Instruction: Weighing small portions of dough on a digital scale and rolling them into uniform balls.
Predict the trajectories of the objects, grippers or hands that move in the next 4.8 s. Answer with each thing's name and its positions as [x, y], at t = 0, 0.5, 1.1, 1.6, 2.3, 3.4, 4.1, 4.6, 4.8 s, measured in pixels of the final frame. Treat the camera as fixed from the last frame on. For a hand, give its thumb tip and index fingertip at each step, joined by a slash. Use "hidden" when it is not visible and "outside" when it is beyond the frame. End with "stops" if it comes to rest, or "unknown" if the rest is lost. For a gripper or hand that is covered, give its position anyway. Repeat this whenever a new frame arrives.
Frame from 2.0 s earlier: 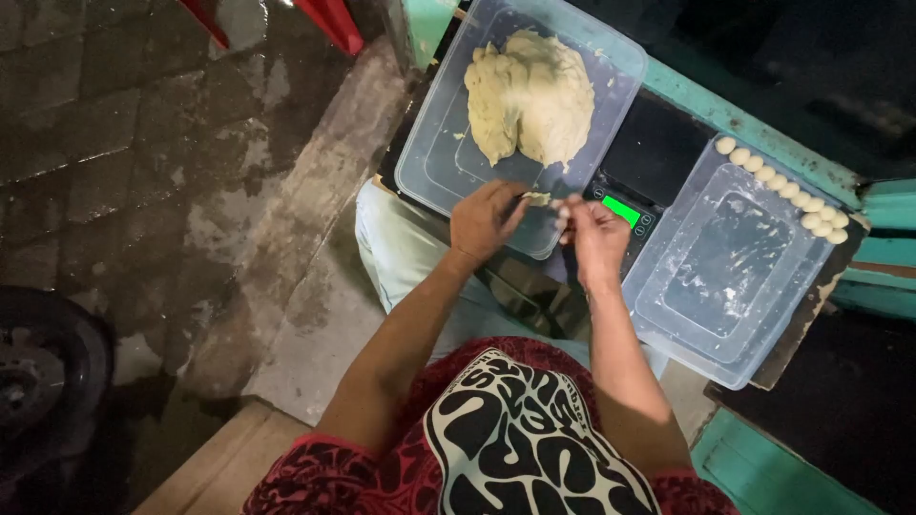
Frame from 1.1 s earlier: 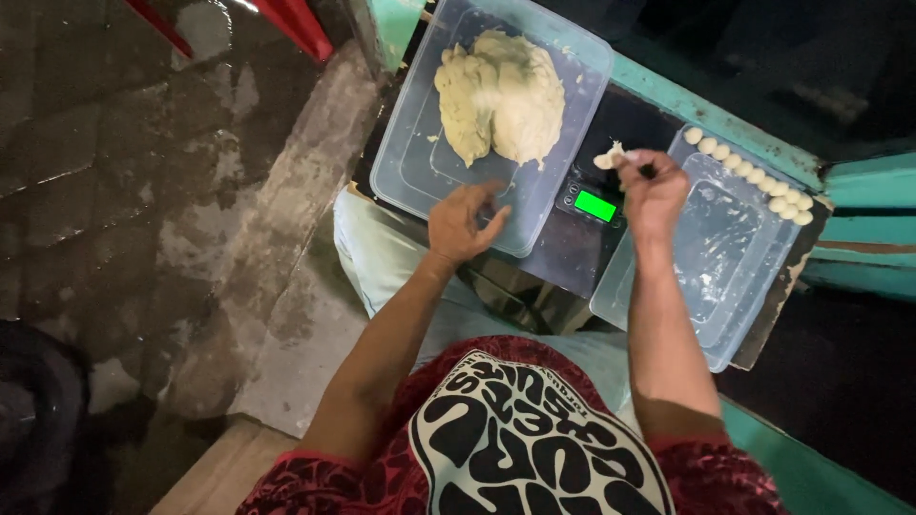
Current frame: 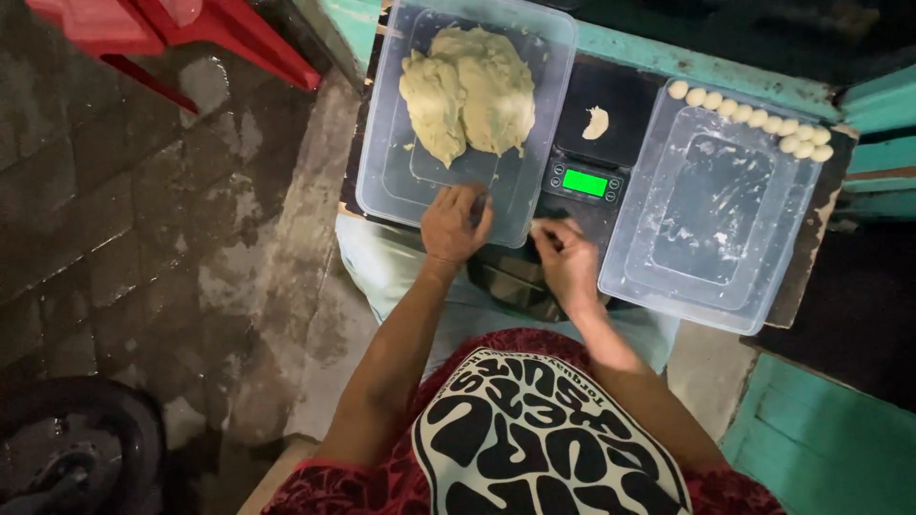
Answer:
right hand: [529, 232]/[531, 227] [510, 155]/[524, 144] [509, 147]/[517, 138] [541, 163]/[539, 156] [608, 138]/[605, 127] [592, 196]/[583, 205] [536, 240]/[541, 235] [597, 188]/[603, 189] [632, 170]/[624, 166]

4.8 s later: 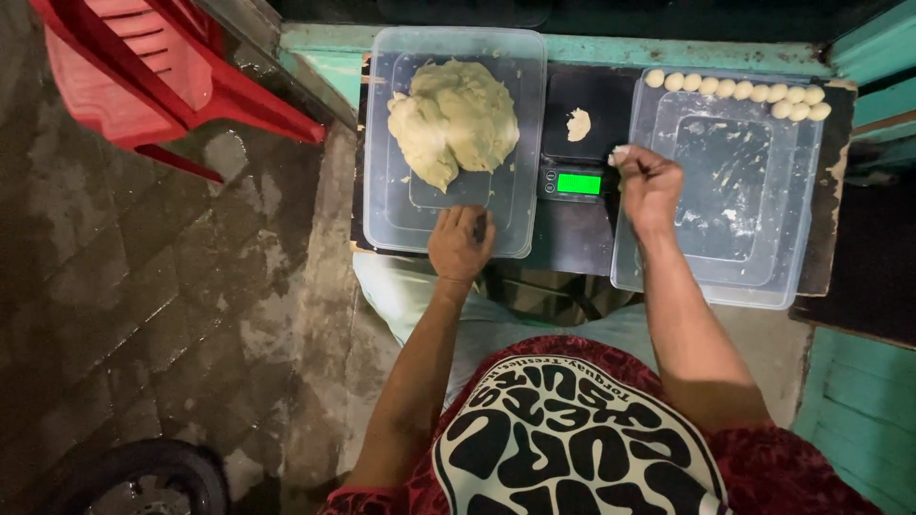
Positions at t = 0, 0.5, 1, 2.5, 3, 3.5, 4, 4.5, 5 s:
right hand: [622, 162]/[613, 159] [567, 144]/[586, 147] [573, 141]/[585, 144] [508, 135]/[516, 126] [491, 168]/[490, 131] [494, 190]/[489, 172] [489, 209]/[494, 204] [574, 169]/[570, 167] [586, 143]/[595, 141]

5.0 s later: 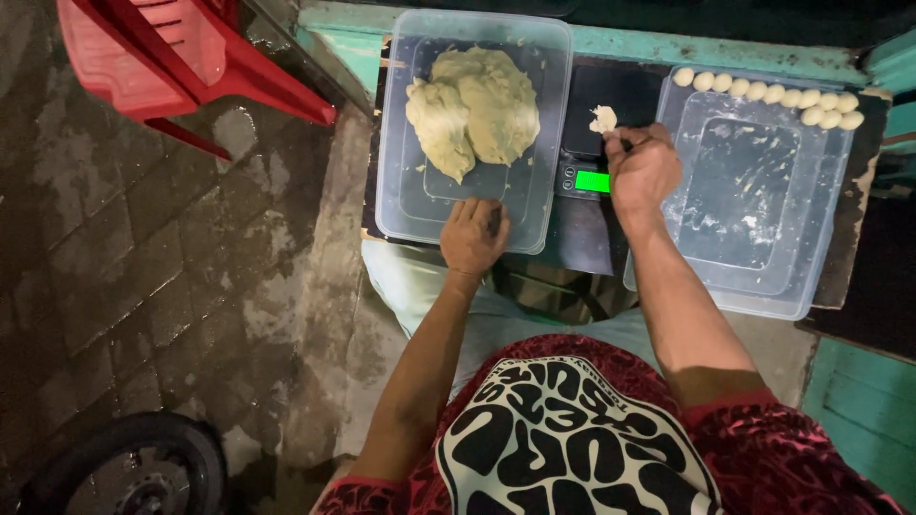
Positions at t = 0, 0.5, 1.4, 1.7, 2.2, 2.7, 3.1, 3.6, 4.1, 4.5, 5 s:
small dough portion: [603, 120] [605, 117] [606, 119] [606, 119] [606, 119] [606, 119] [606, 119] [606, 119] [607, 122] [621, 221] [596, 266]
left hand: [503, 213]/[496, 210] [503, 213]/[496, 210] [501, 214]/[495, 211] [502, 212]/[495, 210] [504, 215]/[493, 212] [504, 215]/[496, 210] [499, 214]/[495, 210] [579, 170]/[583, 156] [610, 120]/[607, 112] [620, 221]/[620, 211] [589, 276]/[593, 262]
right hand: [607, 139]/[616, 138] [616, 132]/[619, 125] [575, 148]/[581, 137] [518, 119]/[521, 109] [502, 168]/[506, 122] [505, 192]/[508, 180] [526, 237]/[533, 236] [567, 274]/[566, 269] [587, 272]/[590, 265] [632, 253]/[641, 234] [594, 274]/[597, 265]

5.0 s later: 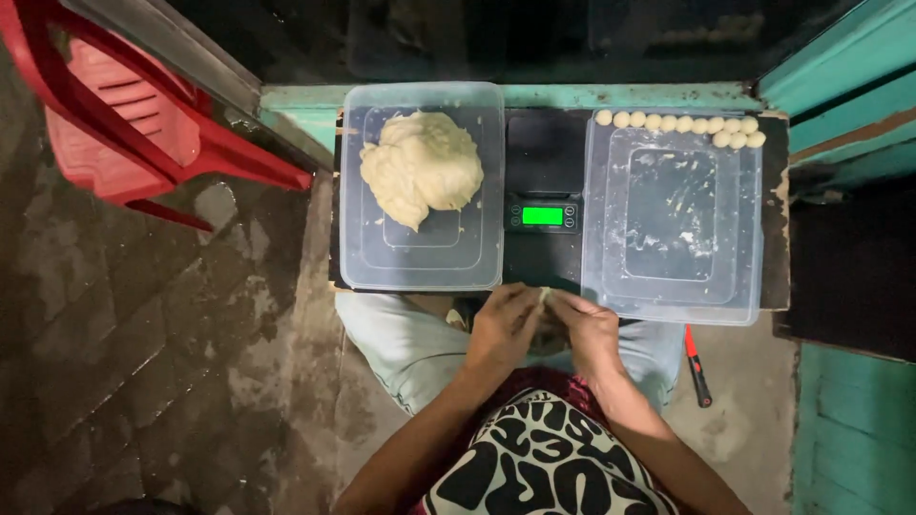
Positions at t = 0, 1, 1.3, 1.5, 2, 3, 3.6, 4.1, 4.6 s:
small dough portion: [544, 295] [531, 325] [530, 310] [540, 308] [518, 301] hidden hidden hidden hidden
left hand: [536, 304]/[539, 291] [528, 342]/[532, 311] [526, 324]/[525, 300] [544, 331]/[514, 267] [508, 285]/[519, 264] [466, 264]/[494, 229] [469, 283]/[491, 255] [459, 262]/[483, 226] [481, 325]/[499, 301]
right hand: [545, 302]/[547, 294] [545, 319]/[541, 312] [542, 316]/[542, 307] [552, 312]/[552, 306] [507, 332]/[520, 301] [470, 332]/[467, 267] [481, 291]/[482, 228] [451, 367]/[437, 299] [487, 313]/[481, 255]

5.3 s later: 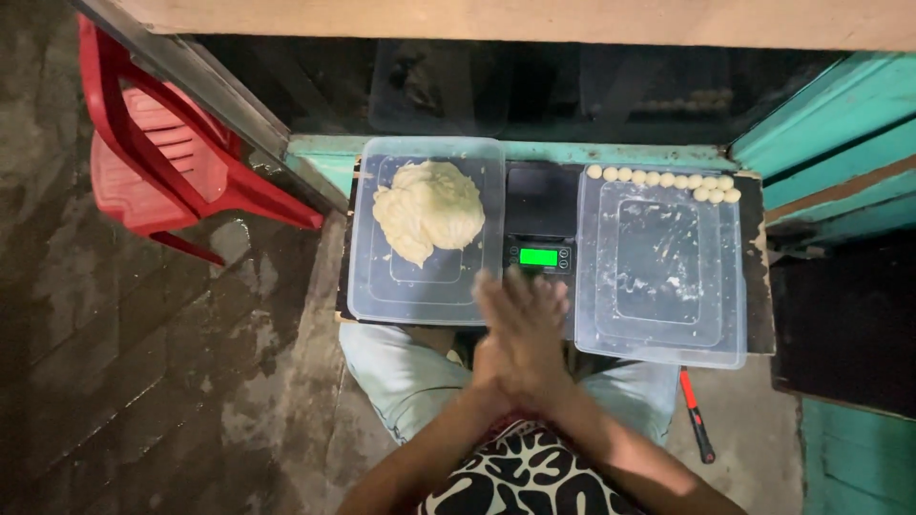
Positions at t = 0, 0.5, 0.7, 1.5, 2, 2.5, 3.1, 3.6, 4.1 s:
small dough portion: hidden hidden hidden [517, 324] [549, 315] [634, 261] [691, 194] [693, 194] [681, 189]
left hand: [497, 298]/[534, 285] [492, 298]/[528, 290] [496, 289]/[532, 278] [516, 309]/[528, 300] [530, 302]/[541, 290] [472, 281]/[469, 263] [463, 287]/[464, 272] stops
right hand: [481, 348]/[475, 288] [508, 320]/[508, 272] [492, 345]/[486, 297] [525, 338]/[544, 294] [546, 327]/[551, 301] [638, 267]/[634, 251] [692, 203]/[692, 199] [689, 201]/[700, 199] [693, 198]/[704, 190]

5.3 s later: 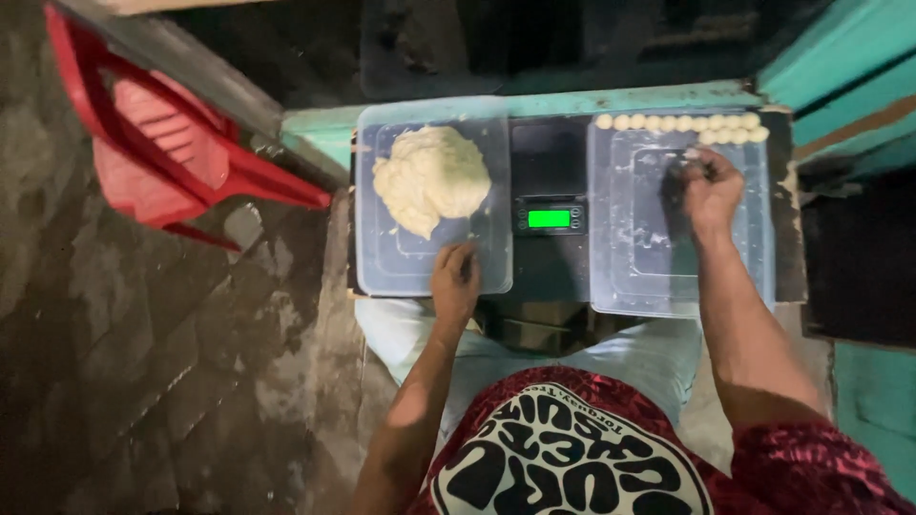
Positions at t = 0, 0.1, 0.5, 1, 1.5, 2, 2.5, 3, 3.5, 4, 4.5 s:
small dough portion: hidden hidden hidden hidden hidden [487, 233] [535, 185] [546, 161] [545, 165] [540, 165] [535, 166]
right hand: [691, 165]/[688, 158] [672, 165]/[665, 159] [482, 212]/[490, 196] [471, 210]/[474, 187] [473, 213]/[477, 200] [486, 235]/[491, 228] [540, 190]/[538, 182] [547, 165]/[551, 152] [550, 164]/[560, 153] [513, 181]/[503, 180] [457, 221]/[471, 203]

